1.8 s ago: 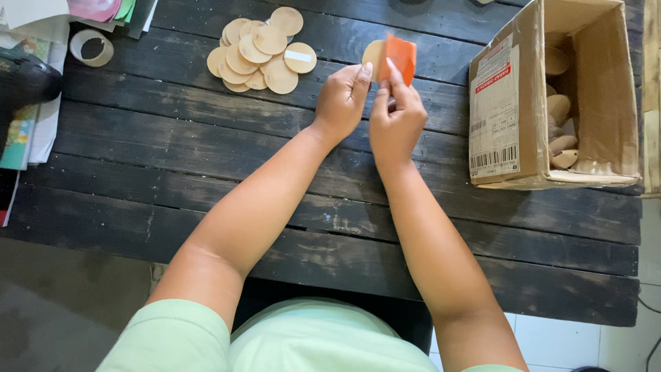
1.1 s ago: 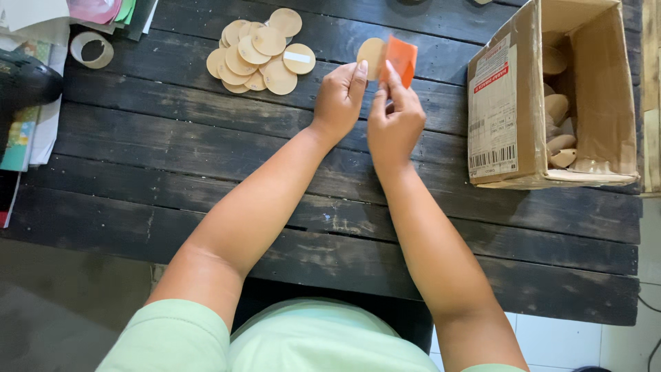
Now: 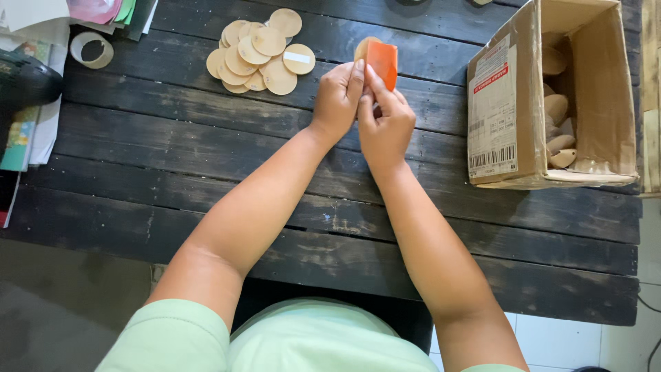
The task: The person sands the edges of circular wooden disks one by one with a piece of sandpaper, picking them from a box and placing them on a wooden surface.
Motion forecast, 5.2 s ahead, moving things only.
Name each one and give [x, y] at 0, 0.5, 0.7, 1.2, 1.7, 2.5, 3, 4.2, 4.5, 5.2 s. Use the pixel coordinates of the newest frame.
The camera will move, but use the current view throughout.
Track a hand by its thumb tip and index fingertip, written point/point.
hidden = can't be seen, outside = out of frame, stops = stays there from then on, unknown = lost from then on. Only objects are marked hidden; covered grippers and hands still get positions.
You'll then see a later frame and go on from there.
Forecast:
orange sandpaper: [382, 62] [381, 62] [391, 59] [388, 60] [416, 56] [385, 63] [387, 63] [403, 56] [401, 56] [419, 52]
round wooden disk: [362, 52] [360, 52] [367, 55] [365, 54] [373, 60] [363, 56] [365, 58] [376, 71] stops
left hand: [361, 65]/[360, 88] [360, 65]/[359, 89] [362, 65]/[362, 88] [362, 65]/[360, 89] [362, 66]/[357, 91] [362, 66]/[360, 91] [364, 66]/[361, 93] [369, 74]/[360, 97] [370, 75]/[359, 98] [366, 72]/[375, 92]
right hand: [372, 94]/[370, 69] [370, 95]/[367, 71] [381, 91]/[379, 67] [378, 91]/[376, 68] [396, 84]/[399, 62] [373, 90]/[372, 70] [375, 90]/[372, 69] [392, 84]/[389, 65] [390, 84]/[387, 66] [401, 80]/[401, 61]

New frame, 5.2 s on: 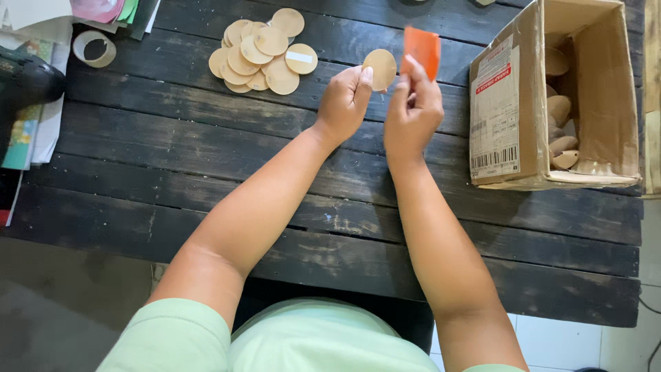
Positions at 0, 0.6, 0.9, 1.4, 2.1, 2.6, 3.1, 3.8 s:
orange sandpaper: [421, 52] [383, 50] [395, 49] [388, 52] [380, 54] [390, 51] [396, 52] [386, 56]
round wooden disk: [379, 69] [381, 81] [383, 86] [382, 91] [380, 87] [378, 84] [378, 81] [367, 66]
left hand: [369, 71]/[377, 92] [374, 76]/[382, 92] [375, 81]/[368, 102] [377, 83]/[373, 105] [375, 81]/[377, 98] [372, 78]/[376, 97] [370, 77]/[365, 97] [363, 71]/[366, 89]
right hand: [404, 79]/[404, 60] [384, 76]/[378, 69] [394, 72]/[389, 71] [391, 73]/[385, 75] [386, 76]/[380, 77] [388, 75]/[383, 74] [391, 75]/[388, 74] [381, 81]/[378, 69]

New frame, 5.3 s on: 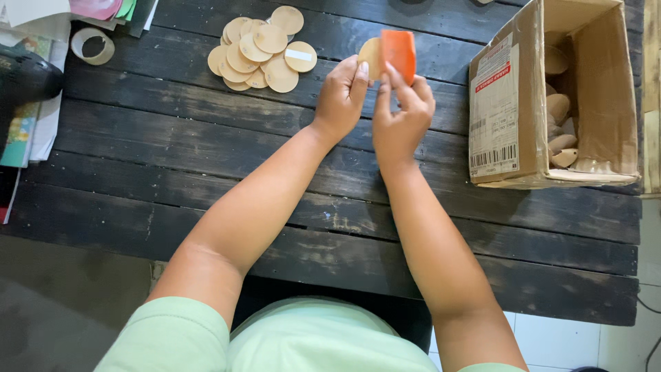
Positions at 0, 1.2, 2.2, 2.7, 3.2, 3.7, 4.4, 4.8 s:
orange sandpaper: [399, 54] [390, 54] [387, 56] [385, 55] [390, 53] [427, 53] [410, 58] [386, 59]
round wooden disk: [373, 58] [367, 57] [365, 60] [365, 59] [369, 62] [381, 68] [379, 74] [372, 74]
right hand: [386, 80]/[386, 63] [384, 82]/[384, 64] [377, 83]/[374, 69] [377, 81]/[375, 68] [385, 79]/[383, 65] [414, 72]/[413, 62] [400, 82]/[398, 70] [383, 86]/[381, 74]

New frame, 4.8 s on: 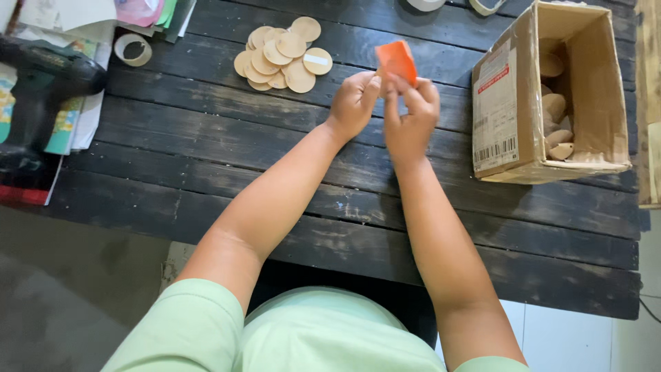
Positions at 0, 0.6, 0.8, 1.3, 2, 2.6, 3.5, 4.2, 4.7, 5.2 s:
orange sandpaper: [397, 61] [441, 56] [417, 58] [447, 68] [453, 63] [455, 64] [463, 63] [467, 63] [508, 46] [612, 33]
round wooden disk: [381, 80] [374, 64] [388, 82] [385, 84] [348, 49] [313, 66] stops
round wooden disk: hidden hidden hidden hidden hidden hidden hidden hidden [456, 31] [359, 113]
left hand: [377, 77]/[387, 89] [365, 68]/[377, 89] [374, 84]/[380, 106] [372, 86]/[377, 108] [343, 65]/[361, 76] [378, 87]/[390, 80] [567, 112]/[567, 116] [561, 104]/[570, 112] [441, 22]/[432, 12] [350, 98]/[348, 98]
right hand: [393, 85]/[392, 75] [417, 75]/[429, 62] [385, 89]/[412, 64] [436, 75]/[438, 63] [428, 79]/[444, 66] [437, 79]/[449, 67] [445, 79]/[456, 66] [450, 78]/[455, 65] [459, 85]/[484, 67] [555, 78]/[593, 44]

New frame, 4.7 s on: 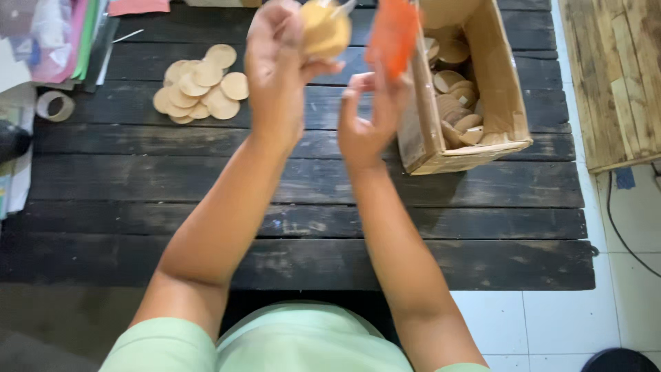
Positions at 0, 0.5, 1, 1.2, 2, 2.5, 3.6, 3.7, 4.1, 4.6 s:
orange sandpaper: [393, 33] [490, 3] [471, 56] [441, 62] [392, 63] [330, 58] [307, 71] [287, 80] stops
round wooden disk: [323, 29] [285, 121] [282, 116] [285, 117] [294, 104] [304, 97] [282, 87] [278, 100] stops
open cardboard box: [461, 83] [461, 83] [433, 72] [408, 81] [386, 88] stops
left hand: [297, 24]/[297, 13] [272, 108]/[272, 108] [271, 105]/[272, 105] [272, 104]/[274, 104] [286, 107]/[289, 94] [289, 107]/[297, 95] [273, 96]/[279, 111] [275, 98]/[286, 107] [272, 98]/[285, 101] [271, 98]/[277, 114]
right hand: [361, 80]/[374, 59] [451, 58]/[476, 18] [448, 95]/[462, 75] [420, 101]/[432, 75] [367, 100]/[375, 80] [313, 93]/[328, 72] [306, 98]/[307, 97] [295, 106]/[294, 104] [293, 108]/[293, 108] [294, 103]/[292, 100]

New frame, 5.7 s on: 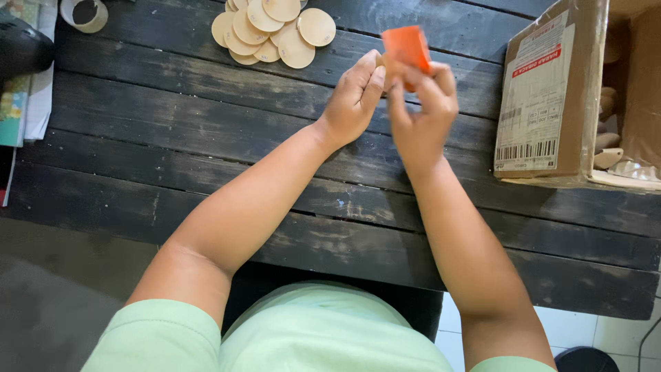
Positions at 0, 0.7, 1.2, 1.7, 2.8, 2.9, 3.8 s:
orange sandpaper: [406, 50] [433, 46] [410, 49] [407, 49] [423, 46] [425, 46] [428, 41]
round wooden disk: [385, 70] [402, 67] [391, 74] [387, 76] [392, 69] [392, 66] [397, 60]
left hand: [382, 69]/[383, 83] [393, 77]/[398, 83] [385, 75]/[401, 78] [381, 69]/[383, 88] [376, 66]/[371, 85] [375, 64]/[369, 85] [384, 68]/[380, 89]
right hand: [399, 77]/[397, 65] [413, 71]/[413, 58] [404, 77]/[400, 66] [401, 77]/[397, 65] [409, 76]/[406, 58] [409, 78]/[407, 58] [416, 71]/[411, 54]

